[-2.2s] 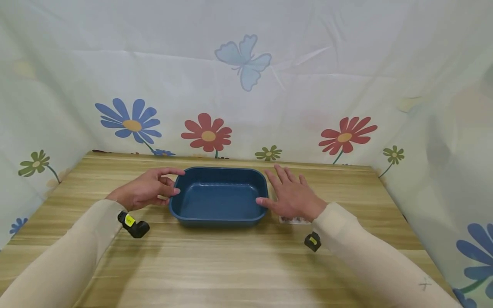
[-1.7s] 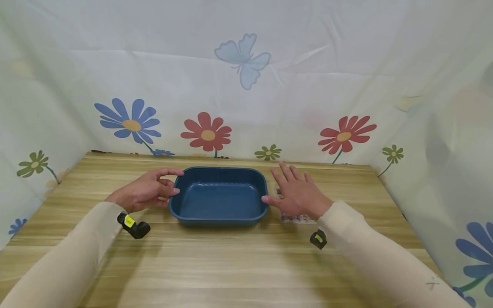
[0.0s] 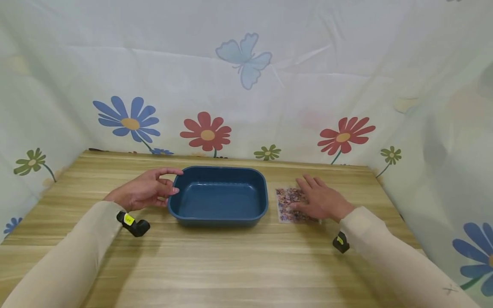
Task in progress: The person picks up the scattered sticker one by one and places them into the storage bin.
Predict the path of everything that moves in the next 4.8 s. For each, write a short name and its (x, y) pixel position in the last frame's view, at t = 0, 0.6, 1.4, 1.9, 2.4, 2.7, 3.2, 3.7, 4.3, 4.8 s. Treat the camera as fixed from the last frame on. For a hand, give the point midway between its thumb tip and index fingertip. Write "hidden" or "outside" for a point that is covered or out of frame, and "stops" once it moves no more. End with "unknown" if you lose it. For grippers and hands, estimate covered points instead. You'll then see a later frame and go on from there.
clear sheet of colorful stickers: (295, 206) (295, 206) (295, 206) (290, 211) (290, 211) (292, 210) (296, 208) (302, 202) (302, 198) (294, 200)
right hand: (288, 190) (293, 189) (299, 189) (298, 189) (299, 186) (302, 185) (306, 184) (307, 181) (306, 177) (301, 174)

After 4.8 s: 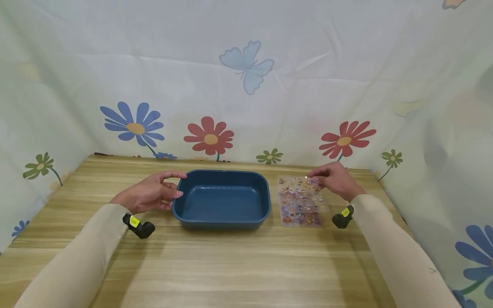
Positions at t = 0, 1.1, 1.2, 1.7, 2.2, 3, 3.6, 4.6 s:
clear sheet of colorful stickers: (300, 195) (284, 194) (283, 194) (275, 193) (267, 192) (251, 192) (240, 194) (227, 199)
right hand: (303, 177) (289, 174) (288, 174) (282, 173) (274, 172) (260, 171) (250, 174) (237, 178)

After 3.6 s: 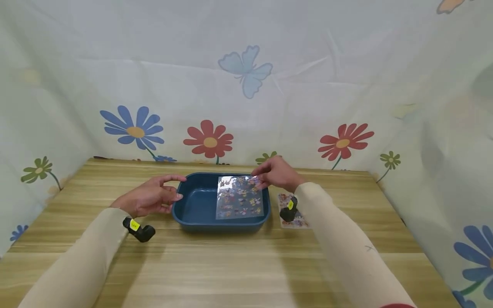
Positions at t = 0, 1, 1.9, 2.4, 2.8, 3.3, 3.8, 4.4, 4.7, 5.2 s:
clear sheet of colorful stickers: (240, 197) (227, 202) (224, 204) (225, 206) (223, 207) stops
right hand: (250, 176) (237, 181) (234, 184) (235, 186) (235, 187) (236, 186) (235, 185) (234, 184) (233, 184) (238, 179)

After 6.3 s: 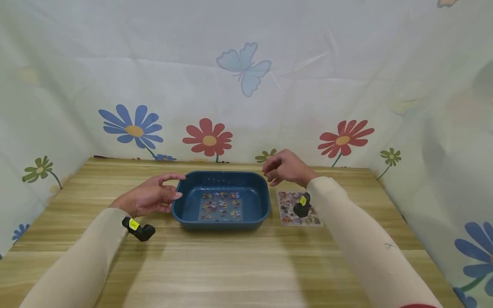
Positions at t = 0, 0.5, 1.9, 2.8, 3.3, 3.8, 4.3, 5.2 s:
right hand: (259, 174) (270, 174) (297, 184) (298, 191) (301, 191) (300, 184) (301, 184) (301, 180)

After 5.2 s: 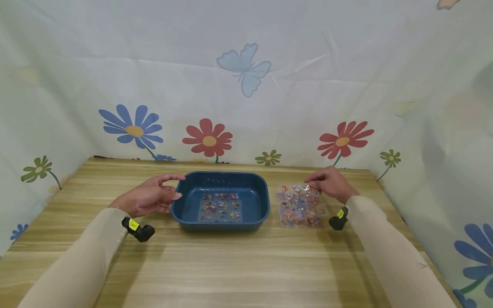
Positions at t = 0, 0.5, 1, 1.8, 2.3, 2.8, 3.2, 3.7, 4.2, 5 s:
clear sheet of colorful stickers: (301, 204) (301, 200) (298, 196) (285, 195) (274, 195) (263, 195) (253, 197) (240, 197) (230, 199) (222, 202)
right hand: (301, 181) (301, 178) (298, 174) (286, 172) (276, 172) (267, 173) (258, 174) (247, 174) (237, 177) (227, 181)

